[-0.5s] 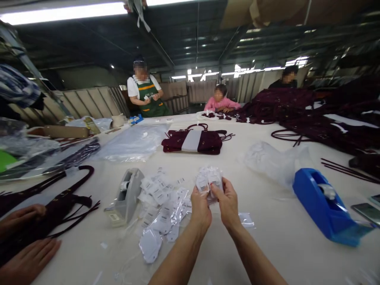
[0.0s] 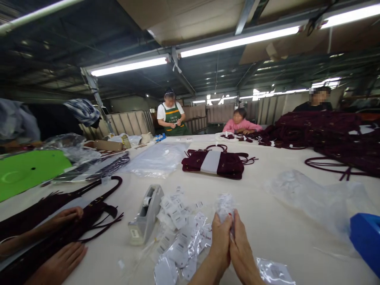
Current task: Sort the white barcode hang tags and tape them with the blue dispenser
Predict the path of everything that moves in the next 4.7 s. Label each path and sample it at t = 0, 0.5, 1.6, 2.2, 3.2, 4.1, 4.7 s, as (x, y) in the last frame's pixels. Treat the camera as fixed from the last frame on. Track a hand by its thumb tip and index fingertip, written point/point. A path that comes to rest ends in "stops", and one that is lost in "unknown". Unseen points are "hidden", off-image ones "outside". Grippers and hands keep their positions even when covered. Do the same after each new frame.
stack of white barcode hang tags: (225, 207) (234, 230) (226, 208) (229, 241) (229, 240) (232, 231) (221, 212)
left hand: (233, 214)/(229, 210) (237, 221)/(239, 217) (233, 213)/(228, 211) (230, 230)/(231, 227) (224, 225)/(230, 227) (230, 215)/(233, 222) (227, 205)/(226, 209)
right hand: (227, 229)/(234, 211) (236, 209)/(230, 205) (235, 221)/(228, 220) (259, 252)/(251, 248) (275, 271)/(279, 266) (244, 229)/(239, 223) (229, 217)/(227, 209)

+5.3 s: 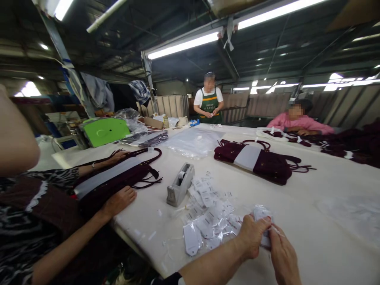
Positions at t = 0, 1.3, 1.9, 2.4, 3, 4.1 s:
stack of white barcode hang tags: (264, 222) (258, 218) (274, 220) outside outside outside
left hand: (273, 218)/(268, 217) (264, 209)/(265, 215) (279, 216)/(272, 204) (284, 233)/(281, 205) outside outside
right hand: (272, 227)/(265, 223) (271, 228)/(267, 226) (287, 234)/(288, 229) outside outside outside

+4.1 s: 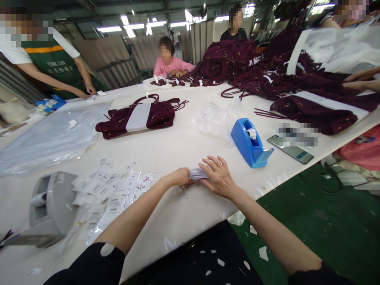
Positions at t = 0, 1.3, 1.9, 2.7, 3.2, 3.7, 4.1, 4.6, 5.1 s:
stack of white barcode hang tags: (198, 174) (195, 174) (199, 174) (205, 174) (179, 154) (158, 151) (170, 155) (187, 159) (199, 166)
left hand: (192, 184)/(190, 184) (193, 185)/(193, 164) (196, 181)/(196, 173) (201, 181)/(200, 174) (189, 162)/(184, 163) (156, 147)/(160, 148) (174, 155)/(172, 157) (191, 160)/(189, 160) (201, 168)/(200, 166)
right hand: (201, 181)/(198, 167) (207, 177)/(204, 176) (201, 170)/(200, 167) (204, 177)/(203, 171) (208, 172)/(209, 159) (206, 174)/(206, 168) (206, 175)/(206, 168) (226, 160)/(223, 155) (249, 124)/(248, 124)

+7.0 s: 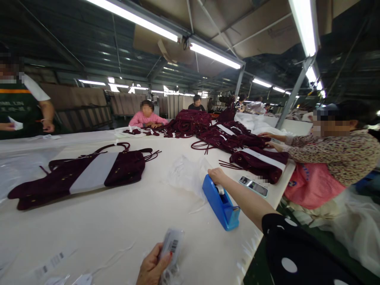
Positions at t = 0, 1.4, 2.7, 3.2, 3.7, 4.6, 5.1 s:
stack of white barcode hang tags: (172, 246) outside hidden outside outside outside (53, 283)
blue tape dispenser: (220, 202) (215, 250) hidden (191, 247) (163, 253) (128, 269) (127, 262)
left hand: (172, 252)/(173, 248) outside unknown
right hand: (208, 180)/(208, 175) (221, 207)/(209, 196) unknown

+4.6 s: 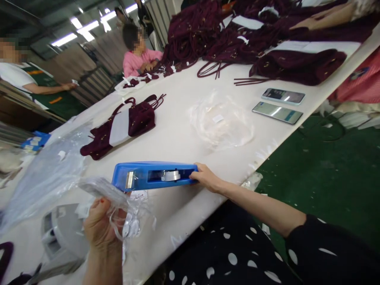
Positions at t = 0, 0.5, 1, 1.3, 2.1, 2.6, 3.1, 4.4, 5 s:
stack of white barcode hang tags: (104, 192) (109, 185) (117, 180) (129, 170) (111, 148) (163, 175) (147, 184) (126, 195) (117, 190)
blue tape dispenser: (156, 176) (153, 172) (164, 172) (173, 171) (154, 183) (181, 172) (179, 173) (176, 176) (183, 167)
left hand: (111, 197)/(105, 192) (109, 184)/(105, 184) (118, 182)/(121, 169) (121, 178)/(129, 148) (111, 163)/(119, 156) (162, 184)/(160, 182) (147, 192)/(147, 192) (126, 203)/(131, 198) (117, 193)/(123, 180)
right hand: (191, 176)/(192, 173) (183, 175)/(185, 175) (192, 173)/(188, 171) (193, 174)/(187, 166) unknown

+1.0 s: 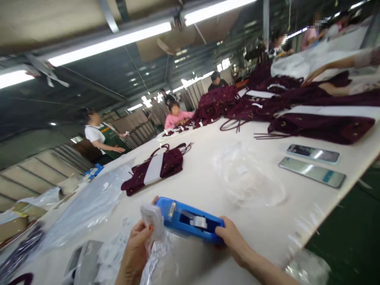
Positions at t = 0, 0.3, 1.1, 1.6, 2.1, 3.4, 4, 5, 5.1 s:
stack of white barcode hang tags: (153, 222) (166, 214) (171, 199) (196, 226) (182, 232) (166, 240) (153, 232) (177, 240) (174, 241)
blue tape dispenser: (190, 222) (199, 222) (195, 233) (208, 225) (205, 226) (202, 229) (208, 219) (227, 215) (226, 215)
left hand: (154, 224)/(156, 211) (161, 221)/(168, 193) (171, 210)/(173, 204) (194, 235)/(193, 232) (181, 240)/(181, 241) (165, 248)/(168, 244) (154, 236)/(159, 223) (176, 242)/(183, 236) (174, 243)/(181, 238)

